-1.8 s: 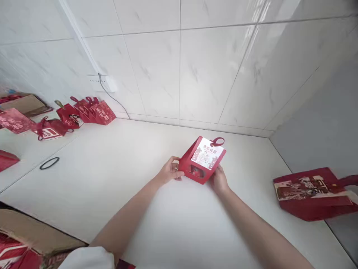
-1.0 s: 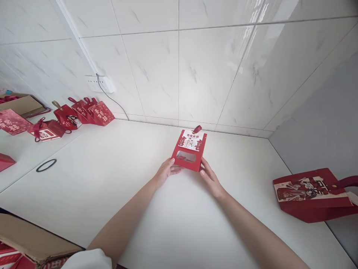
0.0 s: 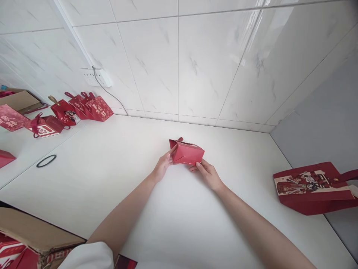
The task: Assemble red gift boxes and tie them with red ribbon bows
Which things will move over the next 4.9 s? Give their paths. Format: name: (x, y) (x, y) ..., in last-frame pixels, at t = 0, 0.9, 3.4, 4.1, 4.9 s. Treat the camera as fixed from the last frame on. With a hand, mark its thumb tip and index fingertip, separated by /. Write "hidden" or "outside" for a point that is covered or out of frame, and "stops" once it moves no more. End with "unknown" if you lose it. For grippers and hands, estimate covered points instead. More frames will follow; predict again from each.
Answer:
red gift box with white card and window: (187, 153) (197, 148) (213, 205) (208, 197) (208, 196)
dark red gift box with couple illustration: (313, 188) (313, 188) (232, 154) (182, 131) (174, 130)
left hand: (169, 153)/(176, 145) (180, 166)/(189, 161) (200, 233)/(211, 176) (193, 229)/(207, 172) (195, 226)/(208, 172)
right hand: (198, 163)/(192, 162) (210, 154)/(194, 150) (229, 139)/(234, 141) (189, 146)/(190, 146) (186, 146)/(186, 143)

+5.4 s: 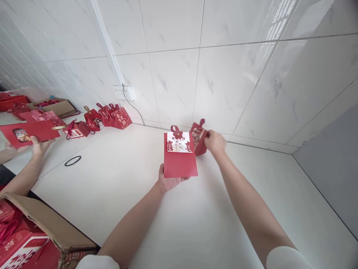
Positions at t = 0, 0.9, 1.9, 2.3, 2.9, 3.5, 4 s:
red gift box with white card and window: (180, 155) (180, 157) (205, 151) (202, 149) (203, 151) (202, 147) (205, 152)
dark red gift box with couple illustration: (199, 139) (339, 197) stops
left hand: (166, 160)/(183, 158) (172, 156)/(190, 157) (189, 152)/(198, 153) (187, 152)/(195, 150) (185, 151)/(195, 150) (189, 152)/(193, 148) (193, 160)/(191, 159)

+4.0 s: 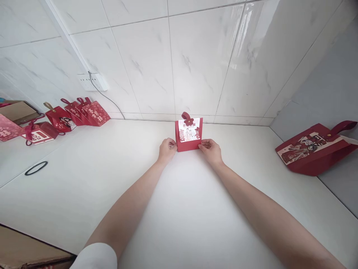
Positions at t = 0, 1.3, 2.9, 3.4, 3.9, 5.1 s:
red gift box with white card and window: (189, 134) (188, 144) (203, 153) (200, 149) (195, 150) (192, 134)
left hand: (178, 146)/(176, 144) (181, 143)/(180, 136) (199, 166)/(202, 148) (196, 159)/(190, 138) (195, 160)/(194, 148) (183, 143)/(183, 142)
right hand: (199, 145)/(201, 143) (196, 146)/(198, 139) (215, 137)/(208, 123) (200, 147)/(197, 143) (205, 141)/(197, 142) (203, 143)/(204, 140)

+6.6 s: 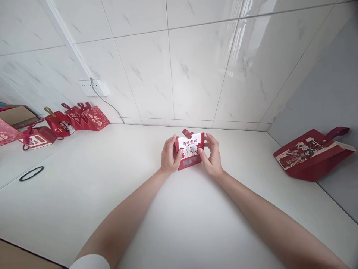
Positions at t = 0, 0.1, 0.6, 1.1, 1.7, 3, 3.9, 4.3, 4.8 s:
red gift box with white card and window: (190, 150) (190, 153) (192, 156) (191, 155) (192, 154) (190, 155) (190, 155) (191, 150) (191, 143)
left hand: (181, 151)/(174, 136) (181, 152)/(178, 138) (181, 148)/(180, 139) (182, 148)/(180, 138) (185, 147)/(189, 135) (192, 138)/(190, 143) (189, 139)/(188, 144) (183, 142)/(175, 127) (181, 150)/(181, 141)
right hand: (200, 149)/(207, 135) (200, 151)/(205, 135) (201, 144)/(200, 137) (200, 146)/(194, 142) (201, 145)/(196, 137) (199, 146)/(193, 142) (199, 153)/(192, 143) (199, 152)/(208, 134) (201, 149)/(195, 141)

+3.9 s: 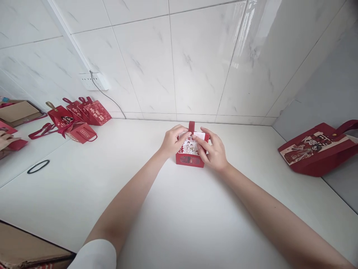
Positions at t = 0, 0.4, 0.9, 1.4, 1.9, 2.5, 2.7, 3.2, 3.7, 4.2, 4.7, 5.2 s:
red gift box with white card and window: (191, 149) (192, 144) (192, 137) (192, 137) (195, 134) (196, 135) (194, 135) (193, 134) (193, 137) stops
left hand: (190, 132)/(190, 137) (185, 136)/(177, 120) (183, 144)/(182, 135) (183, 143)/(184, 135) (186, 151)/(187, 138) (178, 138)/(182, 138) (182, 142)/(179, 131) (187, 142)/(190, 138) (186, 153)/(185, 153) stops
right hand: (201, 147)/(193, 137) (200, 146)/(211, 127) (202, 142)/(196, 135) (203, 143)/(198, 137) (208, 137)/(200, 133) (204, 144)/(198, 143) (200, 145)/(202, 151) (198, 146)/(203, 152) (200, 150)/(202, 154) (199, 150)/(200, 153) (200, 149)/(201, 153) (199, 153)/(202, 155)

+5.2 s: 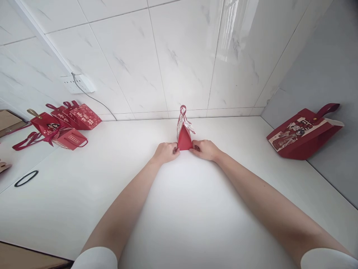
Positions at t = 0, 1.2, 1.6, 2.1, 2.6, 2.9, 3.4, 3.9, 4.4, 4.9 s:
red gift box with white card and window: (185, 134) (183, 134) (185, 133) (185, 133) (191, 128) (188, 129) (182, 133) (184, 133) stops
left hand: (177, 150)/(177, 151) (180, 144)/(177, 145) (178, 147)/(177, 149) (176, 147)/(175, 149) (178, 143)/(177, 138) (174, 141)/(175, 131) (181, 147)/(177, 149) (177, 151)/(177, 154) (176, 148)/(175, 152) (177, 143)/(175, 132)
right hand: (192, 150)/(195, 150) (190, 144)/(195, 147) (192, 146)/(194, 149) (190, 149)/(191, 151) (204, 132)/(208, 118) (202, 136)/(200, 129) (192, 146)/(192, 143) (192, 144)/(194, 147) (189, 144)/(192, 149) (200, 132)/(196, 137)

